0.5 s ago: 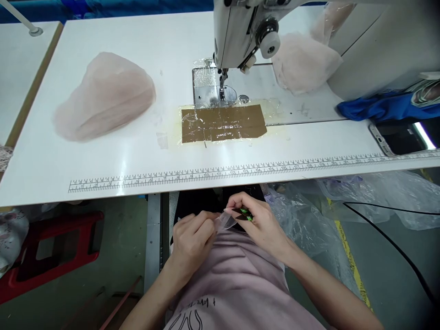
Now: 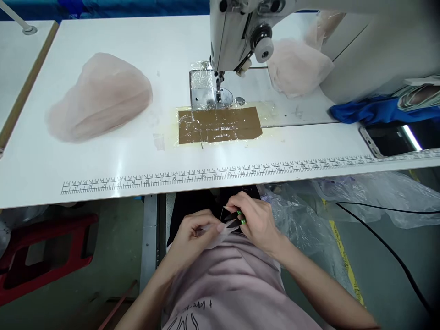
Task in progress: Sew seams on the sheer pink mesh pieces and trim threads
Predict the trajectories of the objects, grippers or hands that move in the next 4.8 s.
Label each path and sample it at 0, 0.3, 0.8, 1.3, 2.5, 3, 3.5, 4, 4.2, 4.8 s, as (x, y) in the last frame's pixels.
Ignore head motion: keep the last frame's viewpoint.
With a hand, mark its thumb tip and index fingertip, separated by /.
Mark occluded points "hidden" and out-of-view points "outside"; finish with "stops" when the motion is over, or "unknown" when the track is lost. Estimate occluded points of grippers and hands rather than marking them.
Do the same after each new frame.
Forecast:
sheer pink mesh piece: (220, 235) (239, 247) (227, 244) (225, 234) (223, 225) (216, 222) (210, 225) (170, 225) (74, 143) (201, 149)
green thread snips: (238, 219) (252, 212) (266, 216) (258, 223) (277, 223) (324, 255) (272, 220) (291, 210) (292, 144) (293, 126)
left hand: (223, 223)/(223, 236) (242, 246)/(237, 259) (233, 228)/(233, 234) (230, 227)/(234, 222) (220, 211)/(230, 218) (211, 207)/(212, 208) (207, 209)/(208, 210) (149, 191)/(163, 189) outside/(54, 84) (192, 129)/(206, 120)
right hand: (239, 209)/(229, 211) (234, 211)/(237, 214) (265, 215)/(252, 214) (242, 222)/(242, 227) (256, 217)/(257, 220) (310, 247)/(308, 242) (268, 213)/(263, 211) (284, 206)/(270, 188) (308, 138)/(298, 115) (309, 105)/(289, 103)

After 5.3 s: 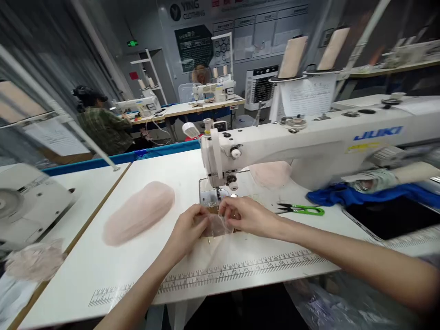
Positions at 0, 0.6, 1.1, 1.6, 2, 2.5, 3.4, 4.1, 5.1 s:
sheer pink mesh piece: (216, 235) (222, 233) (216, 223) (215, 220) (215, 220) (214, 221) (218, 243) (222, 230) (219, 222)
left hand: (209, 216)/(208, 223) (221, 221)/(215, 222) (213, 212)/(210, 215) (212, 212)/(210, 215) (211, 213)/(210, 215) (212, 216)/(214, 212) (224, 235)/(225, 245) (211, 216)/(217, 206) (214, 213)/(220, 204)
right hand: (225, 223)/(218, 218) (225, 235)/(221, 215) (220, 211)/(220, 208) (220, 210)/(218, 209) (220, 212)/(218, 210) (224, 210)/(219, 210) (228, 229)/(223, 233) (220, 205)/(219, 209) (224, 208)/(220, 204)

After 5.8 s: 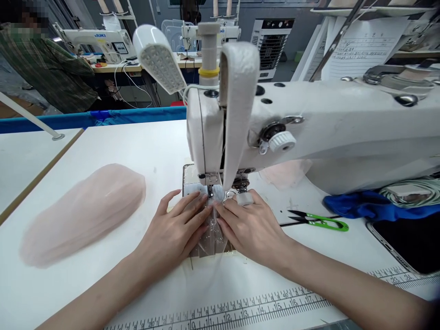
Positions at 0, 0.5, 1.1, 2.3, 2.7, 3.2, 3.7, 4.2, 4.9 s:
sheer pink mesh piece: (212, 234) (212, 233) (211, 231) (210, 217) (215, 207) (213, 214) (212, 210) (211, 205) (210, 205)
left hand: (205, 222)/(216, 206) (205, 222)/(216, 206) (204, 219)/(214, 204) (192, 219)/(203, 230) (211, 214)/(205, 226) (209, 237)/(215, 227) (208, 239)/(216, 227) (206, 226)/(216, 212) (206, 224)/(216, 210)
right hand: (221, 213)/(217, 207) (221, 213)/(216, 206) (220, 212)/(216, 206) (226, 221)/(221, 227) (228, 204)/(223, 208) (228, 222)/(226, 229) (230, 225)/(222, 226) (230, 216)/(222, 220) (227, 211)/(216, 208)

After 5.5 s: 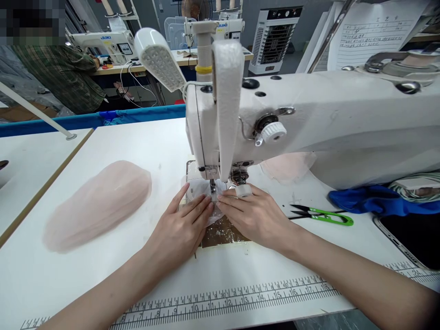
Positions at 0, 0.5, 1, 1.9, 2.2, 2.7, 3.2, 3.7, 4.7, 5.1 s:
sheer pink mesh piece: (212, 198) (212, 197) (213, 196) (211, 192) (211, 191) (211, 191) (213, 214) (205, 216) (216, 201) (217, 201)
left hand: (208, 219)/(217, 206) (207, 216)/(216, 203) (206, 214)/(216, 201) (205, 208)/(216, 197) (205, 206)/(214, 194) (205, 206)/(214, 194) (208, 213)/(203, 202) (189, 199)/(208, 193) (199, 208)/(216, 199) (199, 208)/(217, 199)
right hand: (227, 206)/(218, 205) (228, 206)/(218, 204) (228, 203)/(217, 201) (228, 199)/(218, 198) (227, 199)/(218, 196) (228, 197)/(219, 196) (232, 200)/(224, 209) (221, 218)/(213, 211) (232, 205)/(223, 200) (230, 201)/(223, 197)

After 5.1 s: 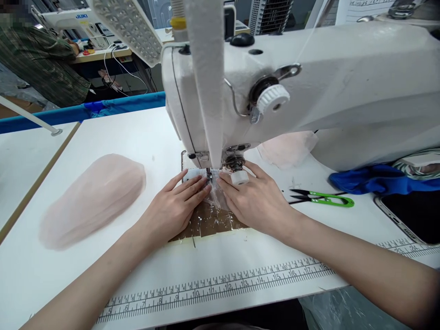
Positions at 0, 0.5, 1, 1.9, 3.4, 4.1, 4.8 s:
left hand: (195, 199)/(214, 188) (196, 197)/(210, 185) (200, 198)/(213, 187) (200, 199)/(212, 187) (201, 198)/(211, 190) (201, 200)/(211, 193) (206, 203)/(210, 194)
right hand: (228, 190)/(221, 186) (217, 198)/(218, 186) (219, 192)/(219, 183) (219, 191)/(220, 186) (224, 198)/(215, 193) (225, 198)/(218, 206) (225, 196)/(220, 203)

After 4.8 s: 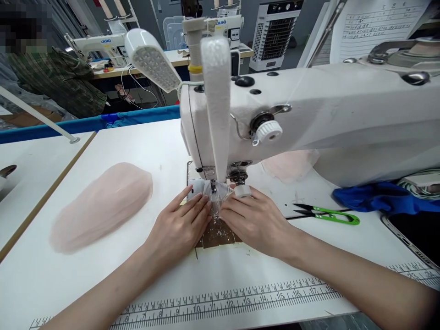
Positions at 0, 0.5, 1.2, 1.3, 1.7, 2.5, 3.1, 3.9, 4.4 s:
sheer pink mesh piece: (215, 198) (215, 197) (215, 196) (214, 196) (214, 195) (212, 192) (212, 191) (214, 279) (172, 296)
left hand: (210, 214)/(214, 205) (209, 213)/(214, 202) (214, 219)/(216, 204) (213, 218)/(215, 203) (212, 214)/(214, 199) (212, 204)/(213, 188) (209, 202)/(208, 181) (190, 221)/(185, 234) (146, 252)/(140, 263)
right hand: (228, 208)/(223, 215) (228, 206)/(225, 213) (221, 212)/(218, 210) (221, 212)/(218, 209) (221, 211)/(218, 205) (219, 204)/(219, 196) (224, 201)/(222, 194) (229, 233)/(216, 244) (195, 265)/(192, 259)

